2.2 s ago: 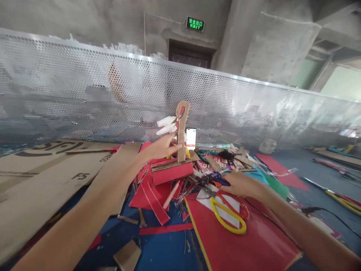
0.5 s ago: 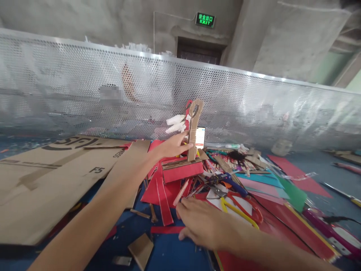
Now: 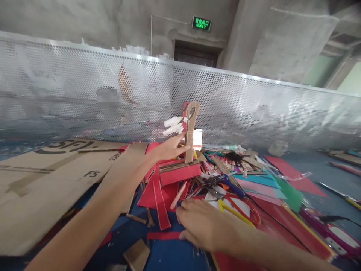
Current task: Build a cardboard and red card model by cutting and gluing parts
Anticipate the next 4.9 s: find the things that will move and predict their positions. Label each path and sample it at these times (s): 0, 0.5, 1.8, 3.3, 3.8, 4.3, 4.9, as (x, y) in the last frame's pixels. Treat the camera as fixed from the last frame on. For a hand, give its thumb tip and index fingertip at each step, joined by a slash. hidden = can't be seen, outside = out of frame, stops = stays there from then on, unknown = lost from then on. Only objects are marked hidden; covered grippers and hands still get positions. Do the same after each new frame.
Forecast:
narrow red card strip: (170, 236) (170, 234) (171, 236) (160, 238) (181, 165) (174, 158) (180, 159)
left hand: (190, 147)/(195, 134) (191, 147)/(195, 135) (191, 148)/(197, 134) (191, 148)/(196, 134) (190, 149)/(186, 138) (185, 155)/(182, 156) (174, 161)/(169, 163)
right hand: (181, 239)/(183, 224) (185, 238)/(184, 232) (183, 239)/(185, 233) (161, 241)/(165, 237) (187, 166)/(187, 167) (188, 157)/(187, 156) (193, 156)/(190, 156)

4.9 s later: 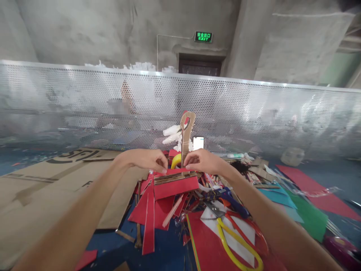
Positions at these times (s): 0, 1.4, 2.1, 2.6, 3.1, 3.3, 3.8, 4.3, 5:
narrow red card strip: (173, 171) (174, 178) stops
left hand: (166, 173)/(163, 176) (159, 184)/(156, 182) (172, 178)/(167, 167) (182, 178)/(184, 164) (179, 181)/(181, 168) (172, 183)/(176, 170) (155, 185)/(165, 172) (154, 184)/(163, 172) (171, 179)/(174, 167)
right hand: (188, 168)/(185, 168) (191, 174)/(196, 165) (193, 168)/(198, 163) (186, 177)/(185, 164) (188, 177)/(186, 166) (192, 177)/(191, 167) (193, 175)/(194, 166) (194, 177)/(193, 168) (187, 177)/(188, 166)

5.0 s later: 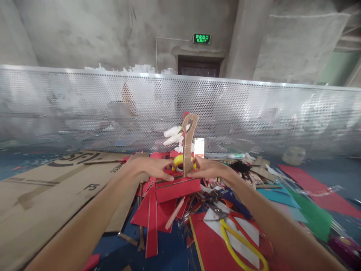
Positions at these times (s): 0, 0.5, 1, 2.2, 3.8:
red and cardboard model with looped upright: (179, 188) (179, 189) (178, 188) (174, 193) (193, 162)
right hand: (189, 178)/(189, 167) (190, 180)/(187, 167) (198, 172)/(199, 164) (190, 172)/(184, 168) (204, 143)/(201, 142)

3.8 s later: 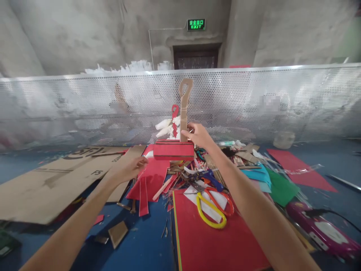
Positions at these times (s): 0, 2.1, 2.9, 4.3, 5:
red and cardboard model with looped upright: (174, 149) (203, 134) (216, 132) (162, 177) (158, 175)
small rectangular cardboard piece: hidden hidden (199, 153) (151, 172) (148, 168)
left hand: (147, 166)/(149, 165) (186, 158)/(190, 160) (200, 161)/(203, 153) (158, 165)/(158, 164) (156, 163)/(155, 163)
right hand: (183, 132)/(182, 131) (212, 118)/(212, 119) (224, 122)/(223, 119) (171, 159)/(169, 158) (168, 160)/(167, 158)

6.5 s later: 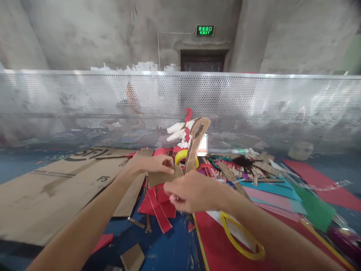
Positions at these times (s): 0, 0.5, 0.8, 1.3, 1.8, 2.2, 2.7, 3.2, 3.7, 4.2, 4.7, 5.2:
red and cardboard model with looped upright: (171, 189) (171, 189) (171, 189) (171, 189) (171, 189) (171, 189) (171, 189) (171, 189) (171, 189) (171, 189) (171, 189) (177, 178)
pale pink pen: (175, 197) (185, 171) (184, 171) (184, 171) (185, 169) (185, 169) (184, 170) (169, 177) (169, 178) (168, 178) (176, 169) (178, 149)
small rectangular cardboard piece: (164, 177) (164, 177) (164, 177) (164, 177) (164, 177) (164, 177) (164, 177) (162, 177) (161, 177) (160, 177) (164, 178) (148, 176)
right hand: (174, 201)/(175, 200) (187, 171)/(190, 176) (186, 170)/(187, 173) (187, 169)/(189, 173) (187, 169)/(188, 173) (187, 169)/(191, 174) (186, 169)/(188, 174) (172, 177)/(174, 177) (172, 177)/(168, 179) (172, 177)/(168, 180) (178, 167)/(176, 169) (185, 147)/(184, 149)

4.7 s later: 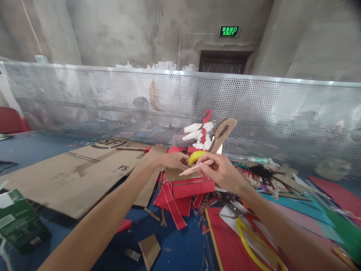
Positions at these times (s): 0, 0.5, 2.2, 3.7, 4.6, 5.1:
red and cardboard model with looped upright: (192, 187) (193, 177) (161, 163) stops
pale pink pen: (196, 168) (198, 149) (186, 141) (212, 190) (213, 194) (213, 196)
small rectangular cardboard piece: (180, 175) (167, 171) (193, 207) (192, 210) stops
left hand: (189, 172)/(186, 169) (176, 167)/(174, 164) (196, 198)/(192, 192) (198, 200)/(193, 194) stops
right hand: (200, 167)/(197, 168) (206, 147)/(204, 149) (181, 142)/(181, 137) (212, 192)/(207, 186) (213, 195)/(208, 193) (213, 197)/(208, 196)

